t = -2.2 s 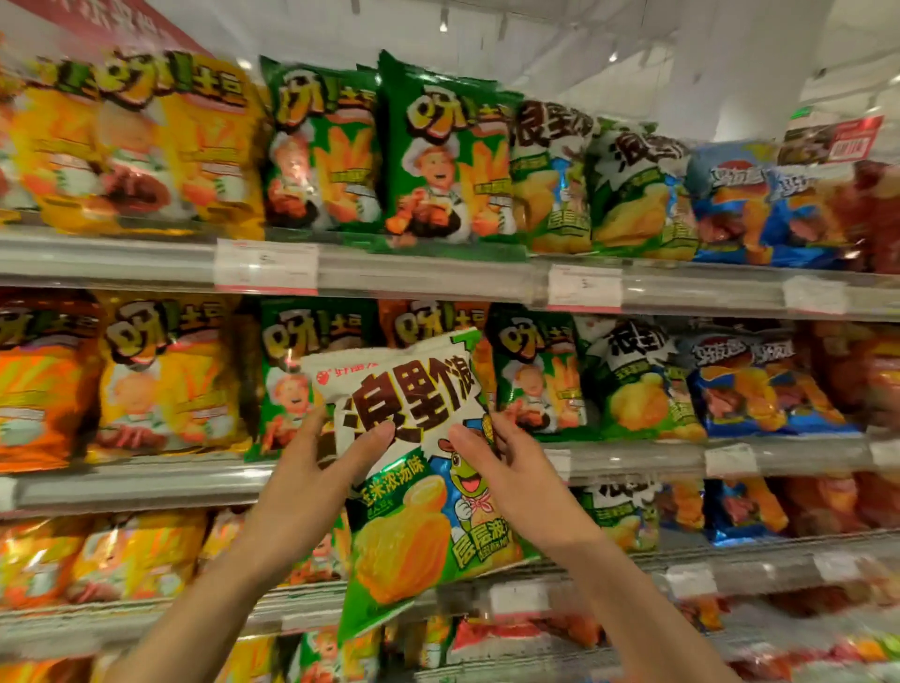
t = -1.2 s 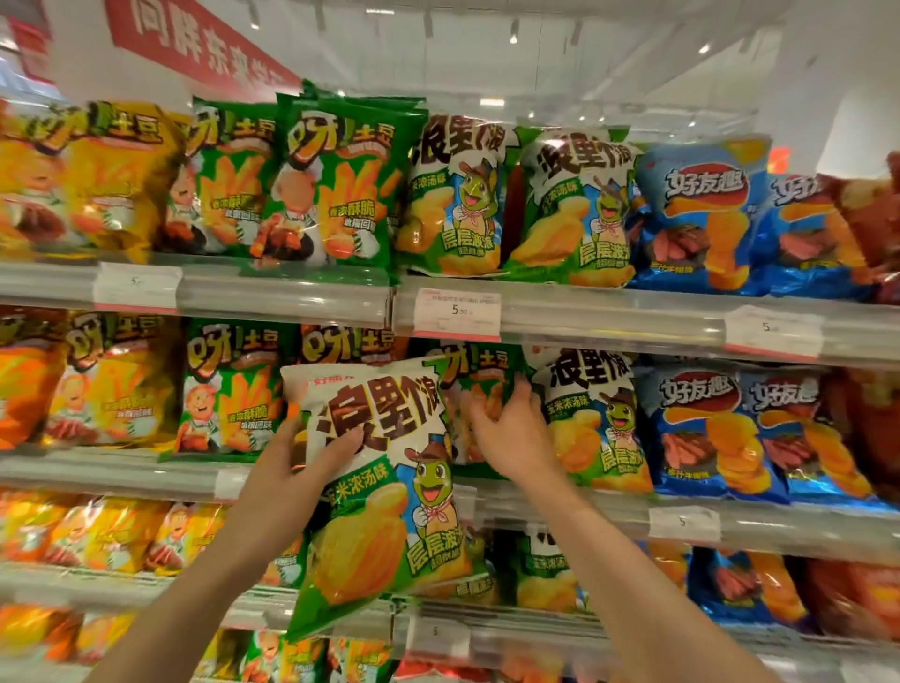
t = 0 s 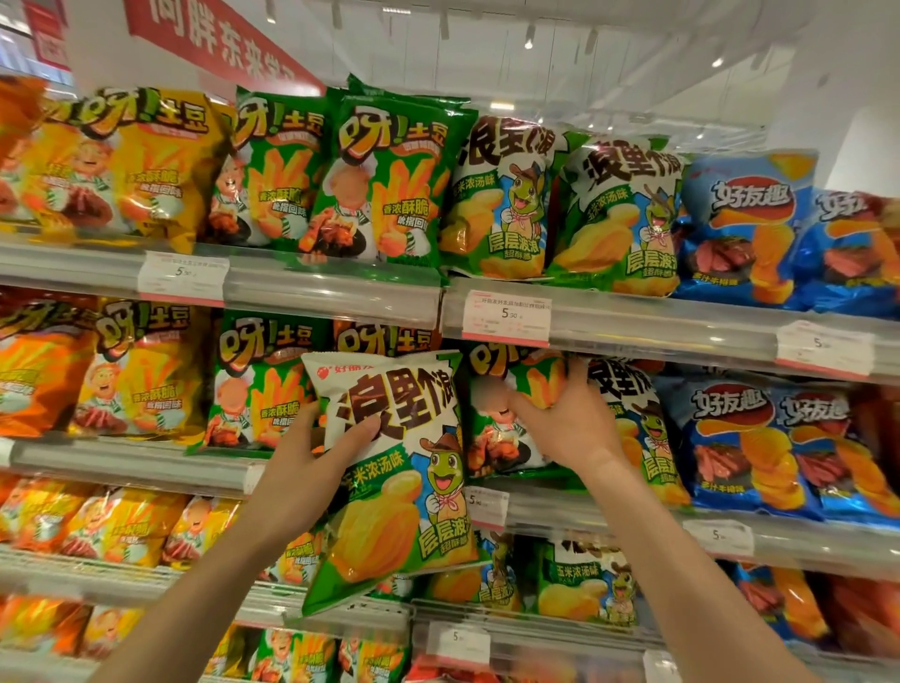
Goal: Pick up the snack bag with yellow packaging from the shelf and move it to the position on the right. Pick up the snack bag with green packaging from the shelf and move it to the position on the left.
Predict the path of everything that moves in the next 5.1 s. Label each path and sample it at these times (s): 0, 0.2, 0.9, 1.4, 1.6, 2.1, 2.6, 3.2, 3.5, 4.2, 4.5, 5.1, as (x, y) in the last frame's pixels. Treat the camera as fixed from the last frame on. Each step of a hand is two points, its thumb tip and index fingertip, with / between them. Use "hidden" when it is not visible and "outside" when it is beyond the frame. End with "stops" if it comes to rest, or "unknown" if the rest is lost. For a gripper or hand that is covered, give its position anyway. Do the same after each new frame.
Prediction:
green and white chip bag: (394, 476) (433, 462) (528, 417) (531, 418) (536, 418) (523, 411) (533, 405) (533, 405) (533, 405) hidden hidden hidden
green potato stick bag: (513, 408) (570, 423) (666, 461) (652, 459) (651, 458) (653, 462) (652, 470) (591, 530) (498, 557) outside outside outside
left hand: (373, 423)/(351, 401) (414, 407)/(371, 375) (494, 353)/(467, 332) (483, 370)/(464, 350) (512, 385)/(500, 364) (536, 441)/(520, 392) (575, 442)/(555, 410) (565, 494)/(543, 461) (475, 525)/(447, 479) outside outside outside
right hand: (507, 392)/(563, 365) (556, 410)/(616, 377) (665, 459)/(722, 417) (651, 454)/(702, 422) (651, 458)/(695, 426) (651, 461)/(704, 422) (654, 475)/(702, 438) (660, 514)/(644, 474) (543, 546)/(536, 509) outside outside outside

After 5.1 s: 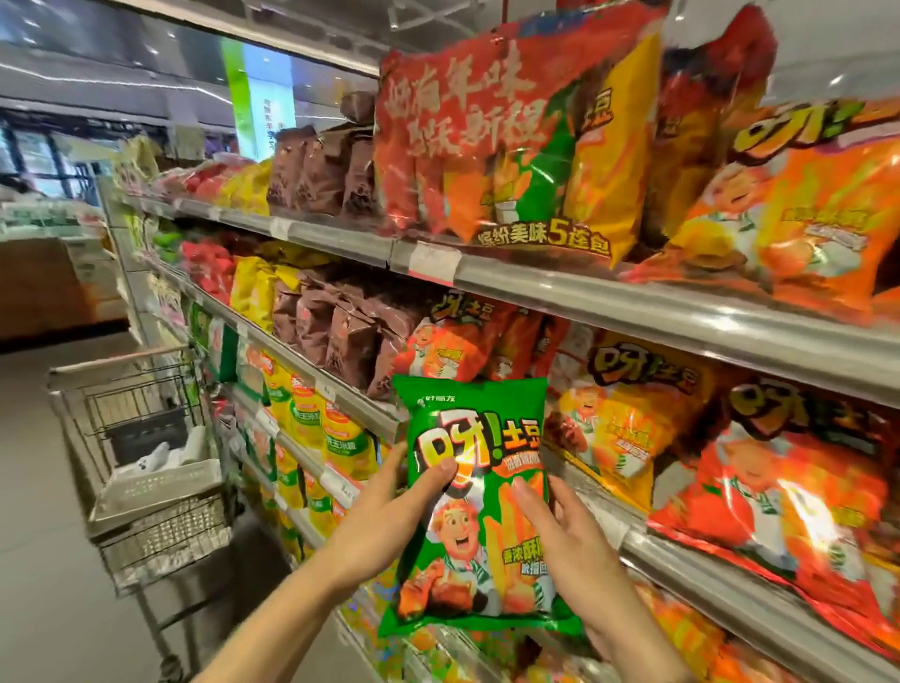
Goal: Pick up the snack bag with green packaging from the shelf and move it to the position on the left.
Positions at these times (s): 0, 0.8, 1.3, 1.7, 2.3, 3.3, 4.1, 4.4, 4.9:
green potato stick bag: (475, 507) (530, 381) stops
red potato stick bag: (780, 500) (780, 500) (780, 500) (780, 500) (780, 500) (780, 500) (782, 481) (770, 486) (609, 459)
left hand: (452, 464)/(448, 443) (446, 364)/(458, 345) (445, 372)/(454, 338) (449, 375)/(454, 337) (437, 387)/(446, 347) (740, 499)/(718, 432) (766, 464)/(736, 408) (749, 473)/(715, 405) (578, 452)/(571, 410)
right hand: (517, 475)/(518, 455) (552, 350)/(574, 363) (529, 361)/(573, 367) (496, 377)/(541, 351) (484, 397)/(537, 367) (889, 593)/outside (836, 466)/outside (821, 494)/(866, 482) (640, 485)/(652, 464)

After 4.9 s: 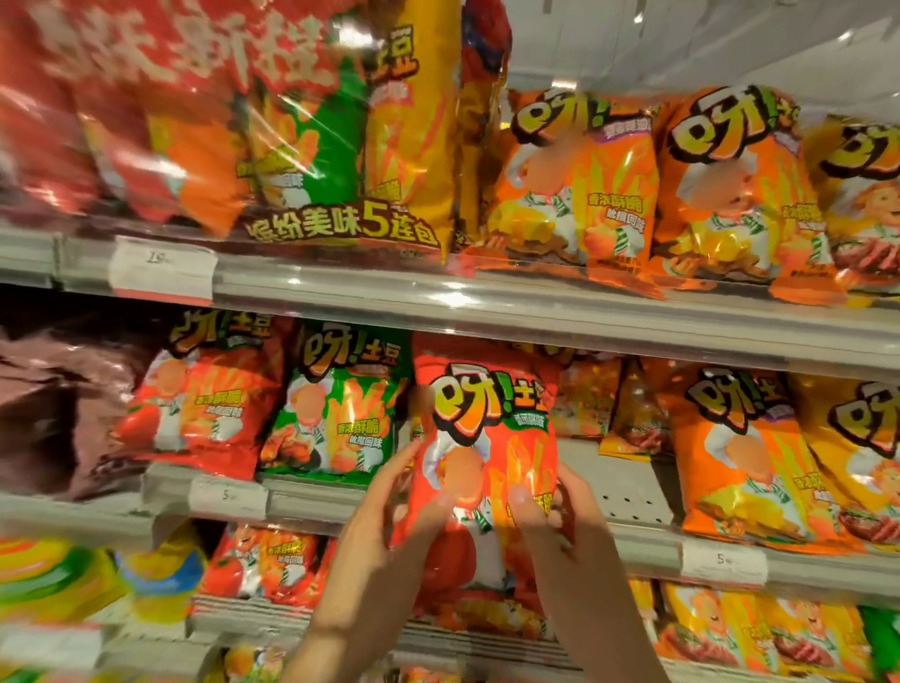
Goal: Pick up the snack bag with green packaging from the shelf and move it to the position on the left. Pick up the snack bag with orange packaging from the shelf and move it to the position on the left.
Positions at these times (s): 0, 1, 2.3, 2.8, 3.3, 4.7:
green potato stick bag: (337, 404) (362, 396) (492, 429) (502, 431) (500, 432) (722, 632)
red potato stick bag: (478, 472) (190, 446) (321, 402) (342, 399) (341, 400) (435, 461)
left hand: (462, 487)/(433, 436) (137, 483)/(131, 431) (290, 389)/(292, 354) (312, 395)/(306, 363) (365, 417)/(354, 381) outside/(652, 570)
right hand: (516, 488)/(516, 459) (339, 401)/(408, 383) (516, 427)/(560, 388) (527, 432)/(568, 394) (527, 435)/(565, 403) outside/(797, 656)

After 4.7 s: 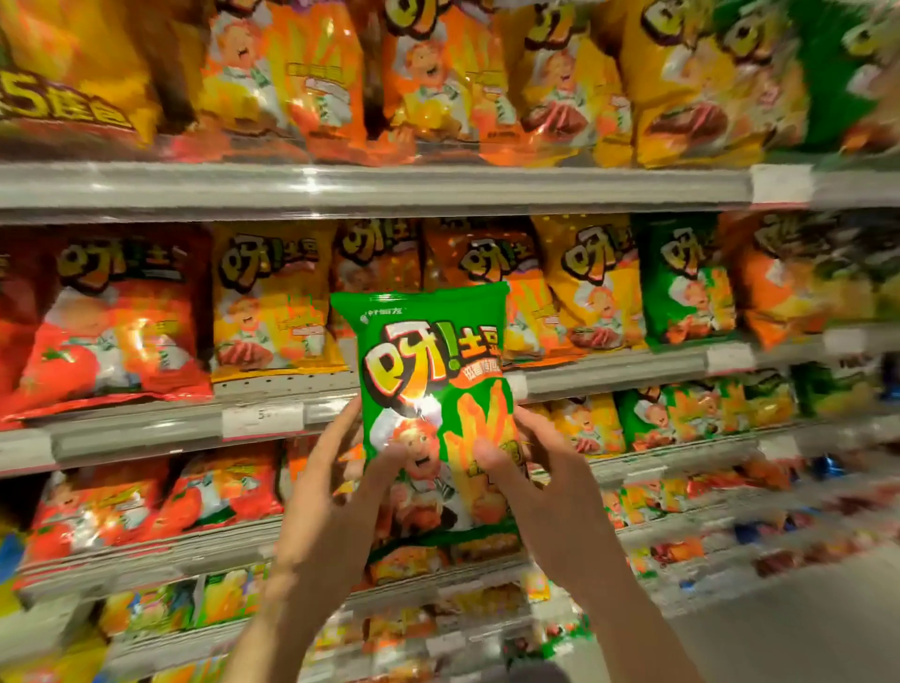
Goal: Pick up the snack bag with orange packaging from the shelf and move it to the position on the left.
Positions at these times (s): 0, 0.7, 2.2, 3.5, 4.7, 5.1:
green potato stick bag: (436, 415) (860, 296) outside outside outside outside
orange potato stick bag: (771, 275) (771, 275) (789, 278) (890, 291) (888, 305) (886, 307)
left hand: (407, 439)/(378, 385) (746, 345)/(715, 310) (799, 302)/(739, 275) (825, 290)/(755, 267) (809, 274)/(799, 236) (836, 273)/(814, 248)
right hand: (475, 438)/(479, 414) (806, 352)/(777, 346) (820, 266)/(824, 244) outside outside outside

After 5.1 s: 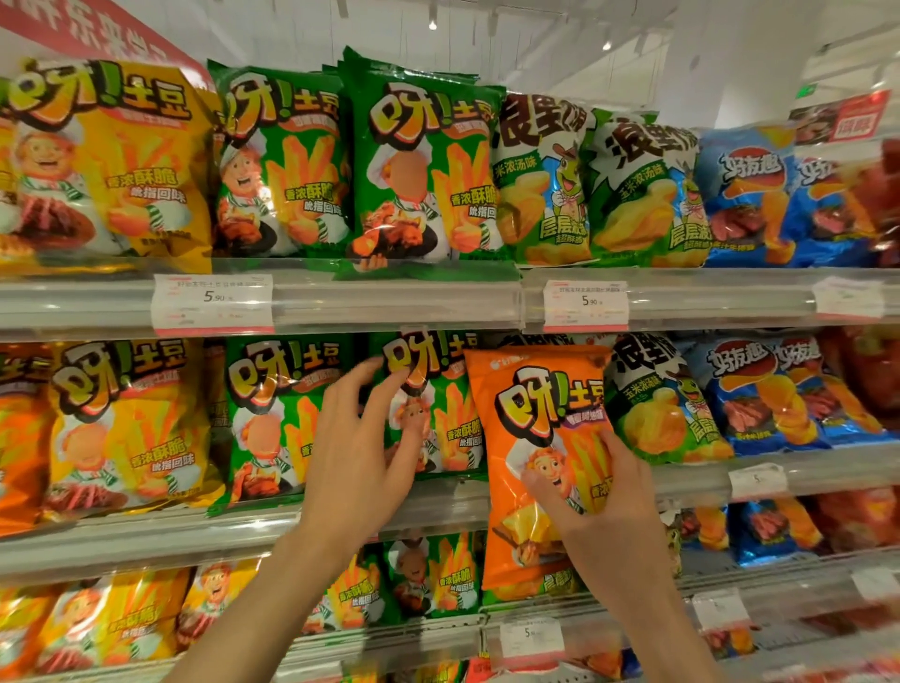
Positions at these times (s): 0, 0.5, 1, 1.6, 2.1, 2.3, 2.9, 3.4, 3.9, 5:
orange potato stick bag: (546, 462) (511, 497) (483, 533) (196, 633) outside outside outside outside outside outside
left hand: (421, 417)/(409, 377) (488, 462)/(471, 431) (447, 505)/(436, 459) (111, 628)/(106, 574) outside outside outside outside outside outside
right hand: (526, 488)/(601, 423) (501, 531)/(565, 433) (532, 520)/(513, 498) (224, 592)/(269, 539) outside outside outside outside outside outside

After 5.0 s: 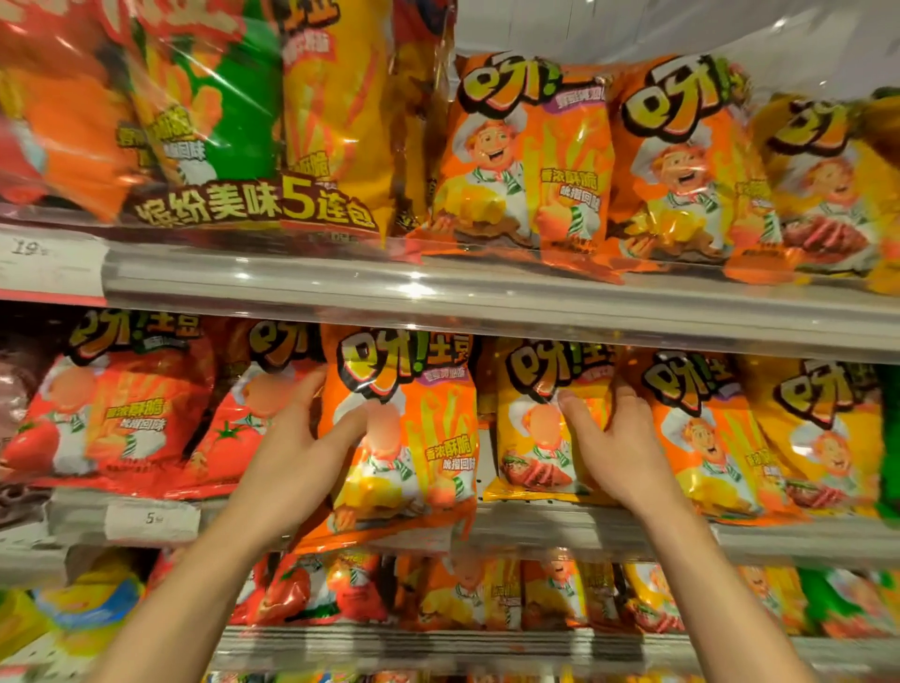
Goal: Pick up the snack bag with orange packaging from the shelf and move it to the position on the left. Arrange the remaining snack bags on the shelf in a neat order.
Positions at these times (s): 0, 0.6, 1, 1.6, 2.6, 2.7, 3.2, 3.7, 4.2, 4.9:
orange potato stick bag: (401, 434) (426, 414) (408, 414) (408, 414) (403, 414) (403, 414) (403, 414) (403, 414) (403, 414) hidden
yellow potato stick bag: (551, 420) (572, 422) (572, 422) (572, 422) (569, 424) (568, 423) (568, 421) (573, 425) (515, 440) (422, 448)
orange potato stick bag: (706, 434) (706, 434) (706, 434) (706, 434) (693, 435) (692, 434) (687, 434) (699, 431) (664, 433) (535, 416)
left hand: (379, 405)/(342, 359) (399, 369)/(372, 330) (350, 395)/(339, 364) (329, 411)/(309, 370) (604, 418)/(540, 370) (606, 415)/(528, 371) (621, 417)/(538, 364) (628, 404)/(541, 351) (567, 438)/(482, 355) (462, 460)/(372, 362)
right hand: (562, 389)/(606, 392) (443, 445)/(468, 357) (411, 459)/(432, 369) (381, 444)/(405, 375) (734, 415)/(768, 384) (721, 423)/(752, 392) (680, 447)/(732, 401) (707, 434)/(751, 389) (659, 444)/(714, 394) (496, 441)/(555, 397)

